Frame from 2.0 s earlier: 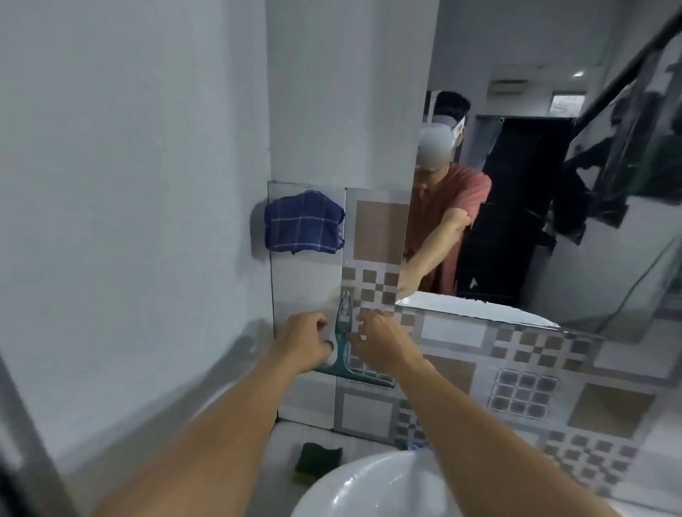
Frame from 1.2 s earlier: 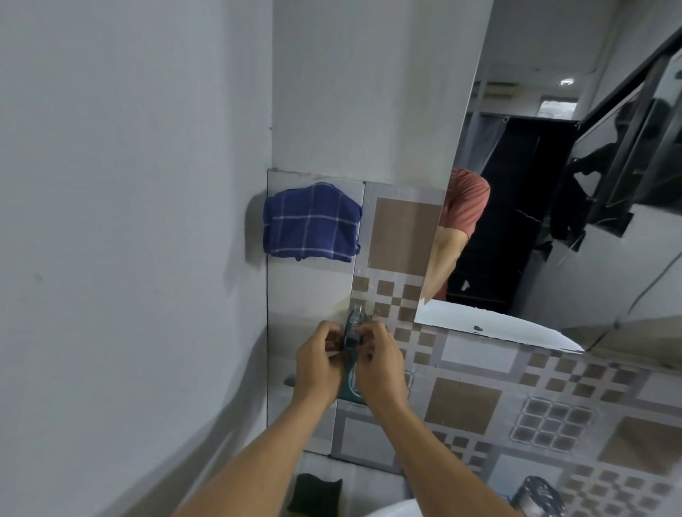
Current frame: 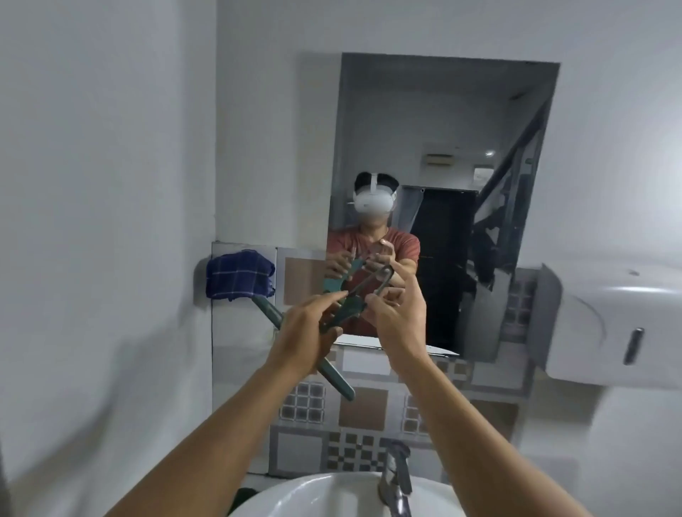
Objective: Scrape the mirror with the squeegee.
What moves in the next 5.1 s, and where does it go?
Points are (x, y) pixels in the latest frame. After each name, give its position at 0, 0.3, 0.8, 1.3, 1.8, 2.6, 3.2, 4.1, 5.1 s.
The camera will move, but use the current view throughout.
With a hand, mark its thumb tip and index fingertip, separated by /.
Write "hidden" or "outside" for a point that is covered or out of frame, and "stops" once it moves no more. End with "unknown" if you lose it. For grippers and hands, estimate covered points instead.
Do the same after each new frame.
teal squeegee: (332, 322) (351, 302) (385, 252) (394, 195) (371, 118) (385, 113) (421, 117) (499, 113) (480, 172)
left hand: (340, 323)/(344, 292) (360, 303)/(378, 278) (392, 257)/(407, 249) (375, 223)/(374, 219) (382, 265)/(376, 219) (378, 271)/(379, 220) (369, 268)/(376, 223) (372, 271)/(379, 220) (358, 285)/(362, 240)
right hand: (366, 296)/(388, 262) (402, 297)/(430, 251) (423, 270)/(429, 242) (429, 214)/(430, 194) (406, 129)/(399, 102) (418, 113)/(409, 97) (453, 128)/(448, 108) (530, 135)/(528, 116) (464, 197)/(466, 197)

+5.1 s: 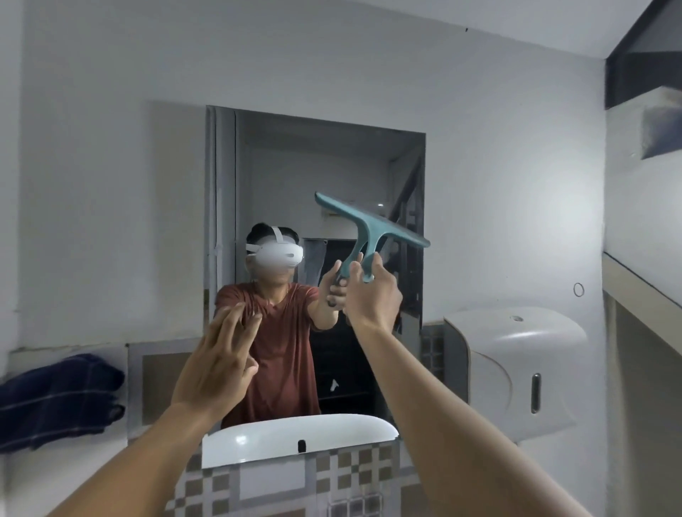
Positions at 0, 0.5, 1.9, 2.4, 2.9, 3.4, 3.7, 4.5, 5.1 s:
teal squeegee: (373, 233) (326, 238) (301, 251) (328, 255) (367, 259) (386, 284) (381, 298) (299, 339) (275, 357)
left hand: (250, 377)/(252, 319) (241, 384)/(245, 325) (242, 390)/(240, 333) (242, 320)/(242, 278) (243, 297)/(244, 255) (243, 299)/(243, 256) (231, 289)/(240, 250) (229, 274)/(239, 235) (234, 276)/(240, 237)
right hand: (361, 261)/(362, 260) (297, 261)/(322, 257) (336, 268)/(328, 243) (369, 268)/(356, 247) (404, 285)/(393, 259) (402, 320)/(402, 299) (381, 334)/(383, 324) (276, 382)/(301, 355) (285, 406)/(296, 367)

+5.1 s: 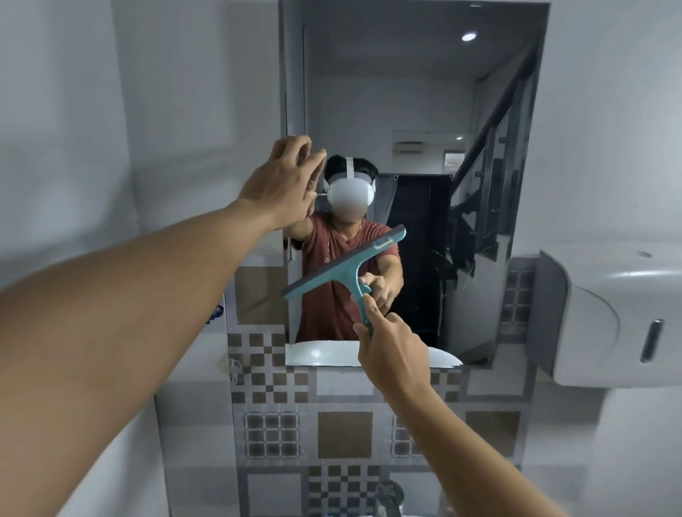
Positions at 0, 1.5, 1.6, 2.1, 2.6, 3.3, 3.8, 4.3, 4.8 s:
teal squeegee: (350, 275) (468, 292) (467, 297) (455, 321) (428, 343) (361, 358) (339, 365) (338, 377) (340, 380)
left hand: (310, 195)/(315, 153) (331, 258)/(334, 207) (330, 259)/(334, 208) (320, 252)/(326, 208) (320, 266)/(320, 222) (317, 256)/(313, 219) (319, 257)/(312, 216) (316, 278)/(317, 243) (314, 300)/(317, 258)
right hand: (359, 320)/(370, 287) (485, 332)/(491, 304) (482, 338)/(484, 313) (449, 359)/(453, 350) (405, 372)/(402, 368) (331, 388)/(325, 393) (312, 404)/(317, 391) (328, 418)/(337, 404) (335, 426)/(339, 413)

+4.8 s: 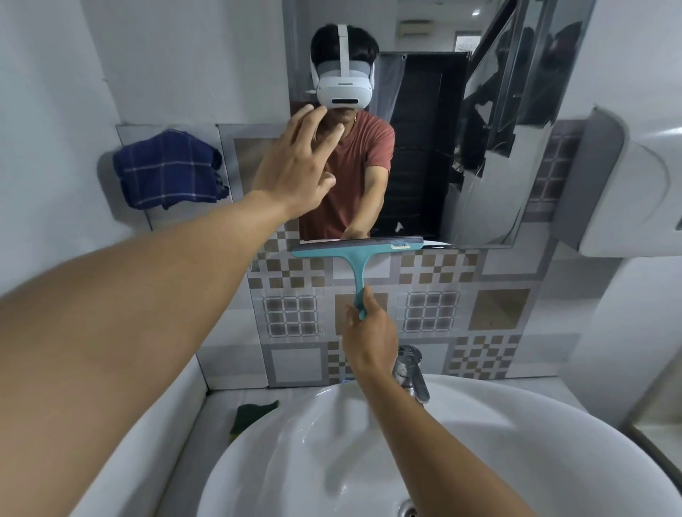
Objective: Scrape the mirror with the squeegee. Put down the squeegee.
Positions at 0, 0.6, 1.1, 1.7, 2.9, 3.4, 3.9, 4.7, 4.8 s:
teal squeegee: (358, 261) (364, 295) (388, 300) (374, 308) (187, 339) (218, 287) (234, 294) (194, 272) (194, 272)
left hand: (329, 176)/(331, 125) (330, 182)/(333, 134) (353, 280)/(371, 262) (358, 285)/(367, 273) (214, 296)/(210, 273) (235, 268)/(238, 248) (241, 290)/(242, 266) (157, 162)/(154, 152) (145, 140)/(142, 126)
right hand: (356, 302)/(359, 291) (367, 330)/(367, 321) (398, 326)/(400, 322) (414, 239)/(409, 225) (227, 282)/(224, 256) (247, 255)/(243, 233) (263, 282)/(249, 256) (207, 151)/(206, 133) (196, 136)/(196, 120)

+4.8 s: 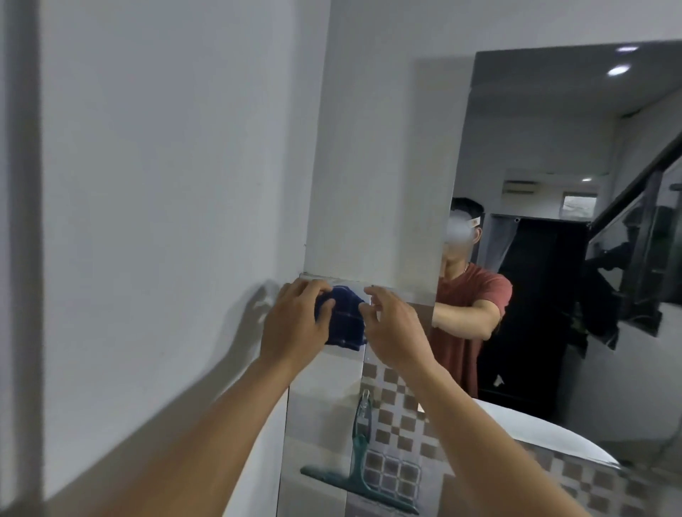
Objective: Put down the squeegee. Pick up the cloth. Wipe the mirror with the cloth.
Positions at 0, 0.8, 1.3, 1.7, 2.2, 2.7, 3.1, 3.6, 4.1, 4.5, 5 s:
blue checked cloth: (340, 316) (346, 317) (364, 332) (427, 341) (529, 294) (591, 208) (573, 110) (502, 118) (561, 90) (681, 85) outside
left hand: (329, 299)/(329, 288) (335, 299)/(338, 284) (362, 299)/(360, 289) (441, 314)/(442, 292) (565, 242)/(557, 247) (569, 145)/(572, 172) (508, 251)/(491, 195) (518, 259)/(496, 208) (517, 264)/(498, 206) stops
right hand: (364, 301)/(364, 286) (356, 296)/(356, 292) (383, 292)/(376, 292) (468, 299)/(461, 302) (601, 260)/(594, 253) (591, 218)/(638, 173) (560, 104)/(595, 57) (463, 143)/(478, 89) (519, 98)/(538, 51) (636, 81)/(675, 33) outside

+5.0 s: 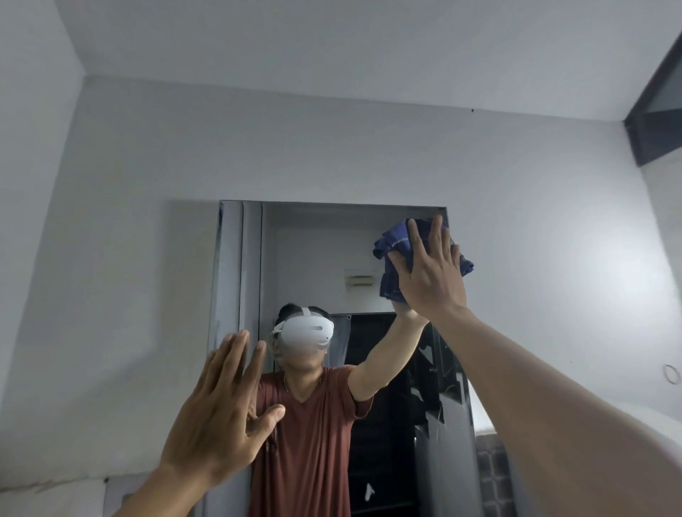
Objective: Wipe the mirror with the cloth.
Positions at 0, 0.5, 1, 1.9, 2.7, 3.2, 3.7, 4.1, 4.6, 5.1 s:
blue checked cloth: (420, 259) (375, 289) (260, 293) (340, 343) (435, 357) (392, 392) (240, 425) (301, 447) (420, 409) (397, 451)
left hand: (279, 409)/(257, 342) (279, 414)/(260, 356) (273, 469)/(260, 411) (254, 493)/(248, 439) (267, 428)/(263, 377) (274, 337)/(273, 287) (263, 321)/(267, 277) (264, 350)/(267, 301) (273, 371)/(275, 315) (270, 374)/(267, 320)
right hand: (394, 251)/(414, 222) (347, 284)/(370, 263) (228, 305)/(236, 265) (314, 361)/(315, 318) (408, 353)/(426, 321) (360, 393)/(387, 358) (210, 453)/(214, 403) (276, 485)/(268, 432) (392, 414)/(408, 372) (366, 451)/(390, 409)

